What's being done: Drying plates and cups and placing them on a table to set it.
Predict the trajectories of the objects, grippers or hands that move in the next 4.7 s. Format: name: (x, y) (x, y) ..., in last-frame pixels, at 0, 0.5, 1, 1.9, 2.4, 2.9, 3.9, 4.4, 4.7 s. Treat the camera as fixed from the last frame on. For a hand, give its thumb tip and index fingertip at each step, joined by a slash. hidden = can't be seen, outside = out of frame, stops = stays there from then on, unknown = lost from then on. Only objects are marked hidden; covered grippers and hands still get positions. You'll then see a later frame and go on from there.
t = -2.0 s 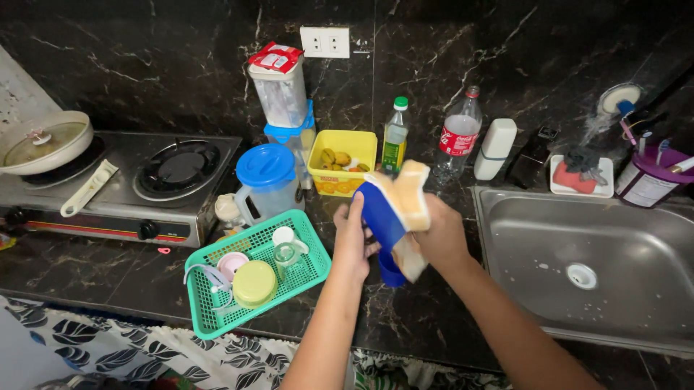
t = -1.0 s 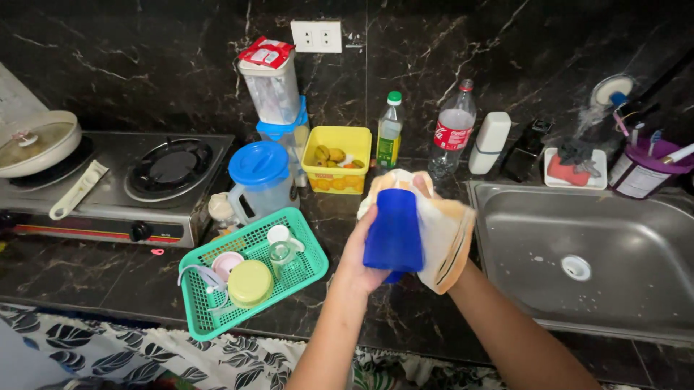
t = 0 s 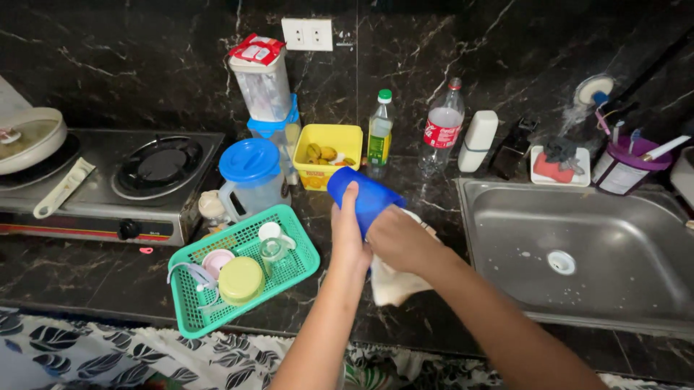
blue plastic cup: (365, 199) (365, 210) (384, 229) (389, 228) (367, 231) (375, 227) (403, 217) (402, 225) (367, 222)
orange and white dish towel: (399, 271) (426, 237) (423, 255) (405, 275) (387, 299) (388, 266) (432, 209) (463, 195) (466, 187)
left hand: (350, 184)/(357, 182) (327, 175)/(352, 177) (359, 187)/(368, 186) (363, 193)/(370, 198) (339, 201)/(354, 208) (351, 201)/(366, 209) (422, 240)/(393, 187) (373, 229)/(418, 220) (375, 240)/(360, 197)
right hand: (377, 243)/(376, 236) (377, 244)/(364, 230) (379, 256)/(372, 253) (372, 245)/(365, 241) (386, 272)/(369, 247) (379, 275)/(379, 237) (435, 178)/(429, 168) (453, 181)/(431, 166) (498, 186)/(468, 160)

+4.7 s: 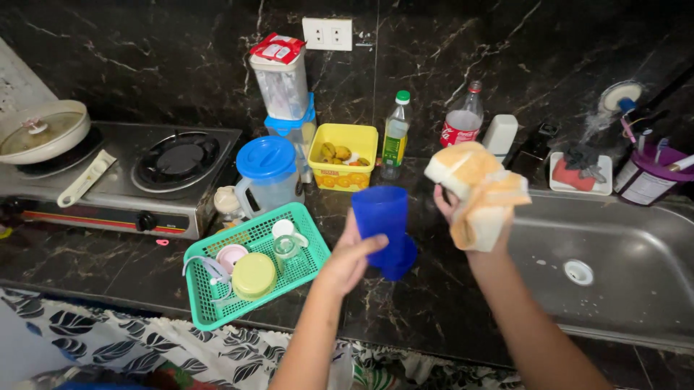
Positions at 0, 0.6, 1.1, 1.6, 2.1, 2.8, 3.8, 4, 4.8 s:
blue plastic cup: (381, 222) (357, 230) (363, 240) (354, 241) stops
blue plastic cup: (400, 259) (400, 259) (400, 259) (400, 259) (418, 233) (381, 192) (419, 220) (436, 230) (411, 222)
orange and white dish towel: (479, 192) (505, 213) (509, 220) (499, 216) (494, 225) (414, 200) (500, 180) (492, 181) (481, 247)
left hand: (385, 241)/(372, 198) (368, 244)/(333, 216) (371, 261)/(340, 227) (386, 280)/(367, 218) (428, 242)/(389, 201) (384, 188)/(404, 178) (391, 208)/(425, 219) (415, 222)/(424, 207) (382, 192)/(392, 189)
right hand: (512, 191)/(482, 165) (545, 201)/(509, 180) (547, 204)/(512, 185) (540, 205)/(507, 185) (509, 222)/(497, 199) (386, 214)/(403, 165) (554, 153)/(512, 131) (546, 154)/(511, 135) (397, 293)/(425, 257)

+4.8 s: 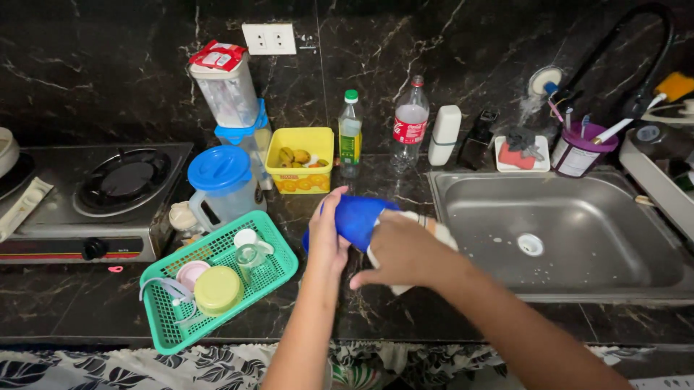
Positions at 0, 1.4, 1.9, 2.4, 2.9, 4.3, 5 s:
blue plastic cup: (307, 242) (307, 242) (307, 242) (307, 242) (307, 242) (331, 227) (402, 207)
blue plastic cup: (361, 221) (368, 216) (363, 220) (301, 219) (231, 214) (297, 231) (390, 249)
orange and white dish towel: (432, 236) (415, 239) (371, 277) (357, 232) (288, 203) (252, 258) (252, 258)
left hand: (335, 195)/(345, 190) (349, 184)/(354, 196) (334, 190)/(347, 198) (264, 209)/(286, 203) (194, 240)/(221, 219) (289, 233)/(306, 218) (381, 257)/(395, 239)
right hand: (357, 291)/(382, 253) (362, 269)/(353, 222) (370, 271)/(358, 247) (371, 226)/(350, 210) (289, 208)/(283, 186) (337, 215)/(354, 178) (388, 221)/(395, 171)

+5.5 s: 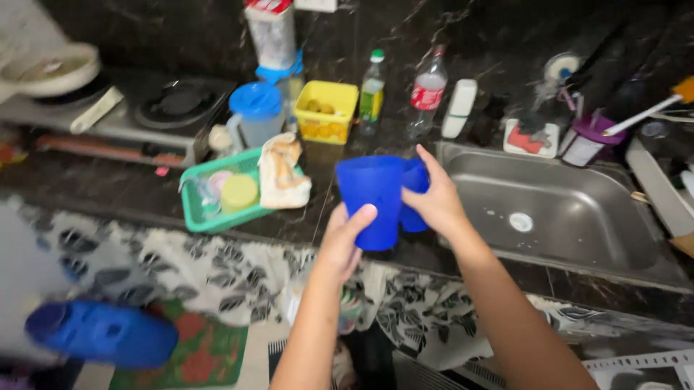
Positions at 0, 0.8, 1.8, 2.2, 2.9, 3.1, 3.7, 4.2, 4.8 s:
blue plastic cup: (414, 195) outside hidden hidden hidden hidden hidden hidden hidden
blue plastic cup: (371, 202) outside hidden hidden hidden hidden hidden hidden hidden
left hand: (373, 210)/(376, 192) outside unknown
right hand: (402, 187)/(417, 144) outside unknown

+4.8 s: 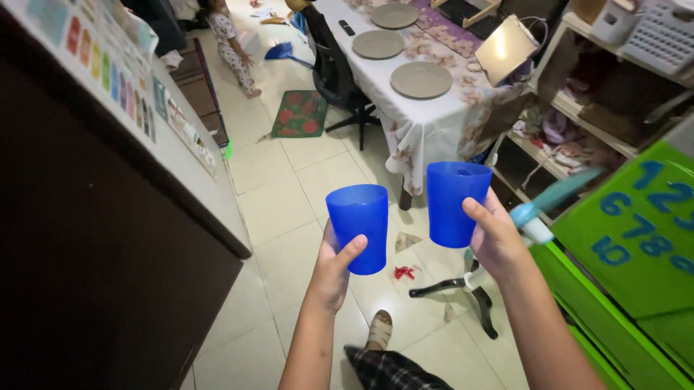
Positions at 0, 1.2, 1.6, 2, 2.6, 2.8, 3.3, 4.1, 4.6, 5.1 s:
blue plastic cup: (455, 204) (379, 14) outside outside outside outside (416, 20) (416, 33) (413, 11) (413, 11)
blue plastic cup: (359, 227) (349, 37) (357, 11) outside outside outside (405, 16) (403, 21) (403, 26) (402, 30)
left hand: (364, 239)/(351, 204) (349, 46)/(356, 41) (356, 20)/(363, 14) outside outside (400, 8)/outside (403, 38)/(413, 21) (401, 43)/(410, 27) (401, 49)/(410, 33) (400, 56)/(411, 37)
right hand: (467, 201)/(459, 174) (399, 48)/(414, 48) (400, 23)/(417, 24) (412, 6)/(428, 6) outside (409, 15)/(436, 9) (412, 50)/(437, 43) (411, 62)/(434, 53) (404, 39)/(426, 22) (397, 41)/(416, 24)

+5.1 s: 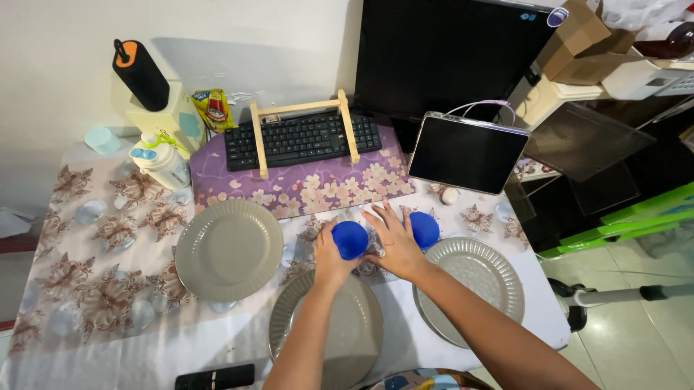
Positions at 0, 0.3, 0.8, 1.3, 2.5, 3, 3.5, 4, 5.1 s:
blue plastic cup: (349, 241) (352, 244) (369, 245) (369, 245) hidden hidden hidden hidden hidden
left hand: (362, 258)/(333, 222) (360, 262)/(335, 220) (444, 255)/(441, 250) (552, 266)/(537, 270) outside outside outside outside outside
right hand: (366, 262)/(363, 213) (376, 262)/(373, 213) (405, 256)/(401, 237) (511, 293)/(517, 270) outside outside outside outside outside

